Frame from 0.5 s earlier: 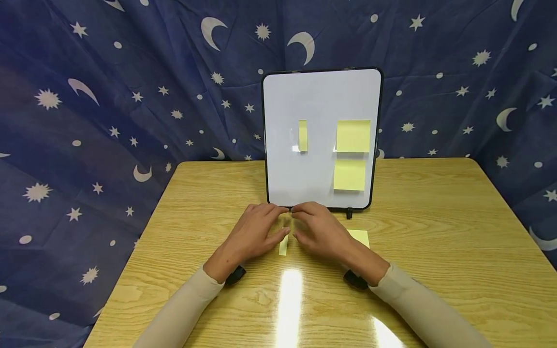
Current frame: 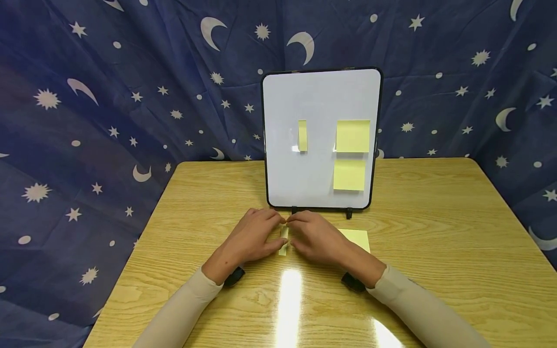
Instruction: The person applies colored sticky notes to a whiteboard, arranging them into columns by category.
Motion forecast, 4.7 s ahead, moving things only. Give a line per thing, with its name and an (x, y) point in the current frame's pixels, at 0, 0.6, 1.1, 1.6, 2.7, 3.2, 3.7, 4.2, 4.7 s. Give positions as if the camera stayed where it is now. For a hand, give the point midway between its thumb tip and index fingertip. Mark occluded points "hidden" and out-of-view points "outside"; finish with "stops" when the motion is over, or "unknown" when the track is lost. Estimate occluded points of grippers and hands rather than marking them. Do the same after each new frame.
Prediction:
left hand: (285, 232) (284, 244) (285, 243) (281, 249) stops
right hand: (289, 233) (285, 240) (286, 245) (285, 244) (286, 245) (285, 246) (286, 246) (284, 251) (283, 252)

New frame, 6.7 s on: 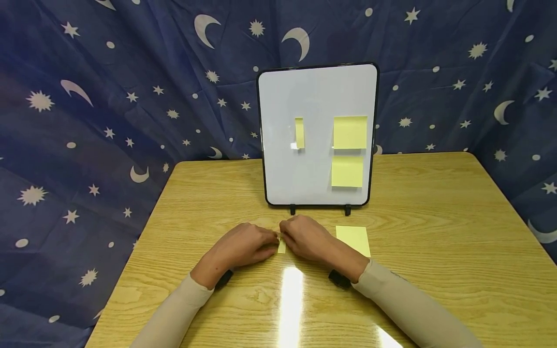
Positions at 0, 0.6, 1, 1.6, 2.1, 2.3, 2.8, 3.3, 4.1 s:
narrow yellow sticky note: (282, 243) (283, 241) (283, 239) (283, 235) (282, 229) (282, 228) (282, 223) (282, 219) (281, 218)
right hand: (283, 237) (284, 236) (285, 236) (283, 234) (286, 224) (286, 223) (284, 216) (281, 211) (280, 206)

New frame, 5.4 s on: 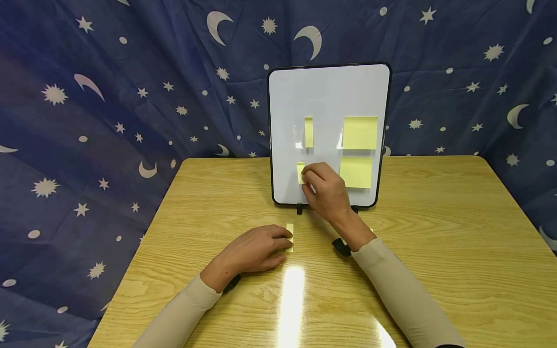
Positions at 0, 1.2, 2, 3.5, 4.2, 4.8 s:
left hand: (288, 251) (288, 252) (288, 252) (289, 251) (290, 243) (295, 213)

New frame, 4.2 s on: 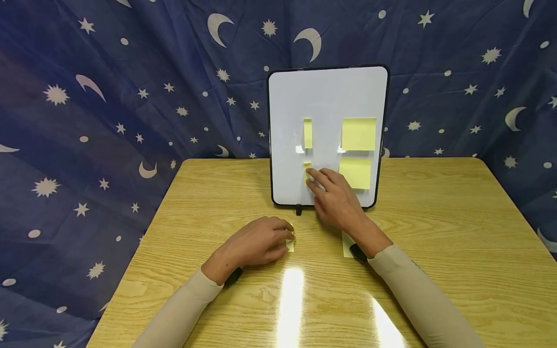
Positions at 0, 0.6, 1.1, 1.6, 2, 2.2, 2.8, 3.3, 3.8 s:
left hand: (290, 244) (294, 214) (301, 195) (302, 189) (304, 186) (303, 184) (307, 179) (306, 179) unknown

